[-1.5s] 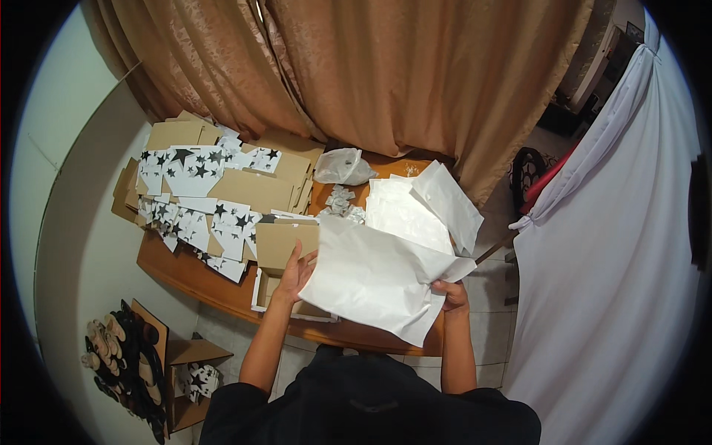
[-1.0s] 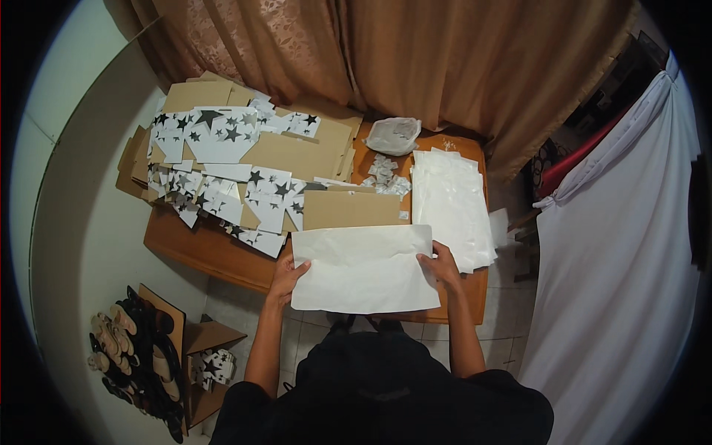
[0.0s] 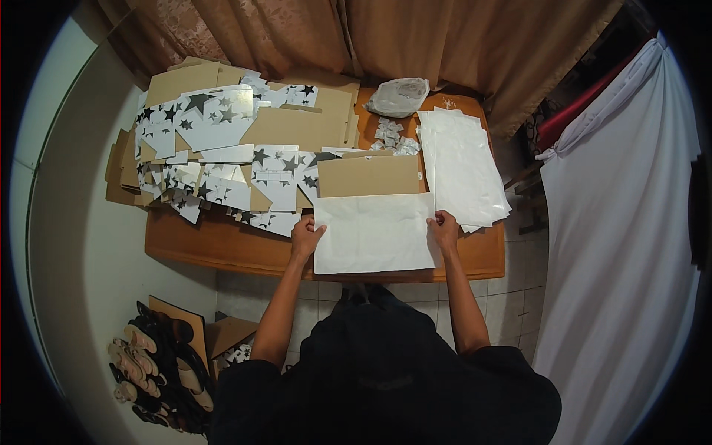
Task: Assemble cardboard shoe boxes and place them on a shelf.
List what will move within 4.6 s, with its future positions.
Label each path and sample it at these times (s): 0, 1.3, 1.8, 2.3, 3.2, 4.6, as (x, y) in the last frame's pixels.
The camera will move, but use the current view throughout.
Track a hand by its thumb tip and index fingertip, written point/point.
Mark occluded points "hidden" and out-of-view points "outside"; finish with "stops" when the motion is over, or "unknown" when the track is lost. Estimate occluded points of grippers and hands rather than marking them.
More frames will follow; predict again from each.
white tissue paper sheet: (375, 234) (370, 241) (369, 243) (370, 242) (369, 243) (356, 247)
star-patterned shoe box: (369, 182) (369, 214) (369, 216) (370, 214) (370, 216) (350, 222)
left hand: (324, 228)/(319, 227) (357, 250)/(350, 227) (357, 254)/(351, 226) (349, 259)/(350, 249) (346, 252)/(353, 225) (392, 236)/(386, 226)
right hand: (428, 219)/(433, 217) (390, 238)/(382, 221) (386, 244)/(381, 223) (394, 256)/(394, 256) (388, 244)/(383, 223) (410, 227)/(411, 216)

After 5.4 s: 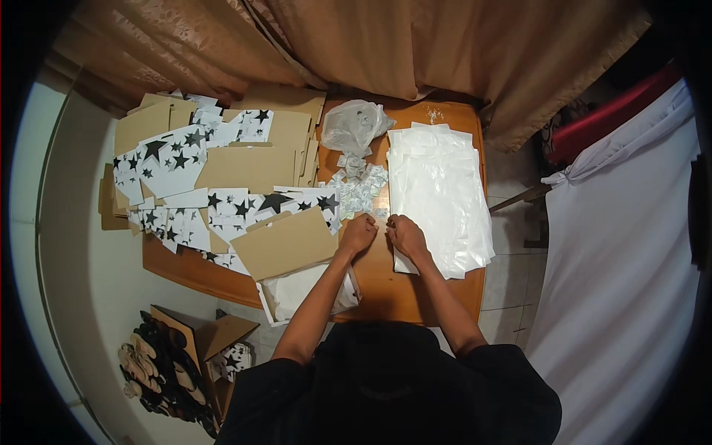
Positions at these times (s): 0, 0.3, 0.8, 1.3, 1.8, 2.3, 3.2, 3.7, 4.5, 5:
star-patterned shoe box: (298, 267) (298, 267) (298, 267) (298, 267) (298, 267) (298, 267) (294, 269) (295, 272) (294, 304) (303, 295)
small silica gel packet: (380, 212) (380, 214) (380, 216) (378, 241) (337, 284) (301, 297) (299, 307) (299, 307) (299, 307) hidden
left hand: (376, 229)/(371, 224) (376, 223)/(374, 211) (377, 220)/(374, 216) (373, 244)/(370, 238) (337, 282)/(336, 277) (306, 293)/(306, 289) (273, 268)/(272, 263) (263, 233)/(254, 213) (285, 307)/(276, 296) (308, 322)/(302, 309)
right hand: (389, 231)/(391, 224) (387, 221)/(389, 212) (386, 219)/(386, 213) (381, 244)/(382, 237) (344, 276)/(345, 272) (312, 289)/(315, 287) (311, 267)/(314, 259) (301, 222)/(295, 198) (316, 296)/(316, 283) (326, 321)/(322, 302)

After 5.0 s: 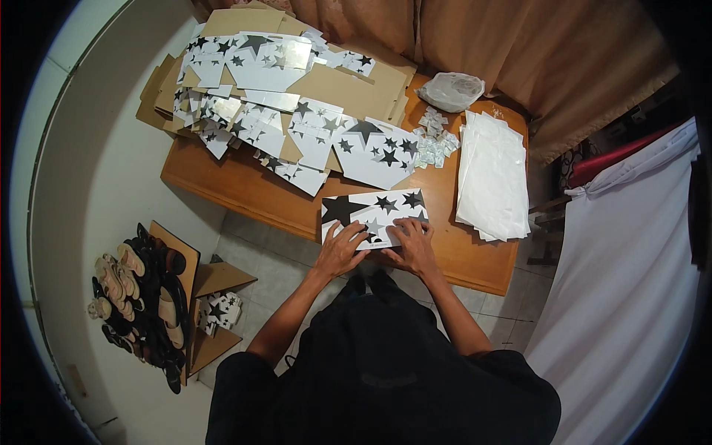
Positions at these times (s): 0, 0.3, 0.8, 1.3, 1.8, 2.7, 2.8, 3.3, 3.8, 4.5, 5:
left hand: (367, 252)/(366, 235) (363, 243)/(366, 228) (359, 234)/(367, 224) (359, 240)/(367, 228) (361, 244)/(367, 233) stops
right hand: (386, 253)/(391, 231) (385, 257)/(386, 249) (383, 254)/(381, 238) (383, 255)/(381, 240) (384, 248)/(380, 235) stops

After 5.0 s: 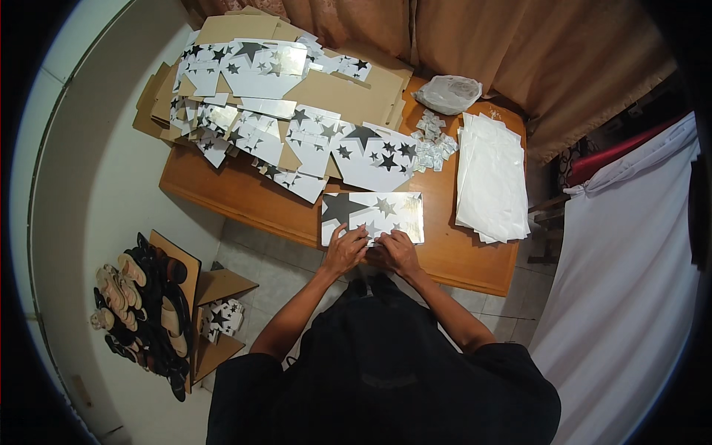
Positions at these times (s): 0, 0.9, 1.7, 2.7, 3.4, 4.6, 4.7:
star-patterned shoe box: (373, 218) (373, 219) (371, 218) (273, 330) outside hidden hidden
left hand: (364, 250)/(366, 242) (365, 250)/(367, 243) (396, 271)/(390, 255) (311, 365)/(280, 373) outside unknown
right hand: (379, 249)/(379, 241) (378, 247)/(380, 240) (422, 195)/(428, 183) (320, 329)/(293, 308) outside unknown

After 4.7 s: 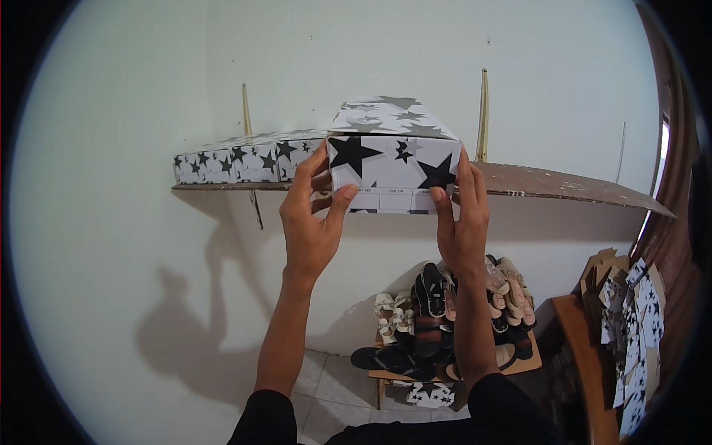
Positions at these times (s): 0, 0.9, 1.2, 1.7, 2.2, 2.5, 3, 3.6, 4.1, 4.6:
star-patterned shoe box: (393, 155) (386, 166) (382, 166) (378, 155) (378, 155) (378, 155) (378, 155) hidden hidden hidden
left hand: (355, 186)/(327, 147) (350, 178)/(333, 152) (350, 192)/(350, 180) (364, 198)/(352, 177) (390, 285)/(400, 260) (469, 356)/(480, 333) (565, 437)/(573, 424) (613, 410)/(613, 411) (628, 384)/(627, 384) (626, 388)/(623, 386)
right hand: (435, 186)/(463, 143) (399, 177)/(418, 148) (392, 195)/(393, 180) (377, 200)/(390, 175) (452, 306)/(477, 283) (509, 397)/(533, 387) unknown

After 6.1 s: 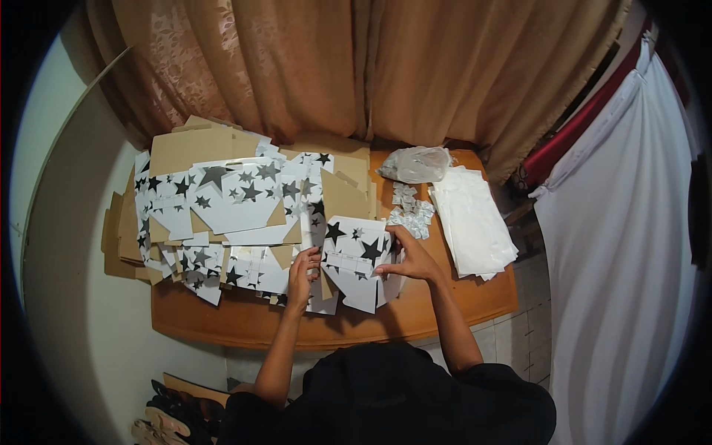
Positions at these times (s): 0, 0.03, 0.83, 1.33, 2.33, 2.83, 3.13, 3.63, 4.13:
star-patterned shoe box: (354, 258) (358, 257) (430, 275) (447, 286) (419, 287) (417, 284) (418, 282) (430, 282) (424, 279)
left hand: (316, 263)/(314, 252) (317, 263)/(318, 252) (395, 280)/(387, 274) (428, 260)/(421, 254) (393, 294)/(389, 267) (398, 300)/(393, 274) (408, 300)/(403, 271) (422, 297)/(412, 264) (414, 298)/(408, 266)
right hand: (377, 271)/(383, 233) (382, 270)/(389, 231) (495, 255)/(490, 221) (481, 335)/(476, 282) (451, 275)/(448, 267) (441, 268)/(445, 254) (442, 265)/(452, 241) (443, 271)/(450, 249) (435, 272)/(442, 232)

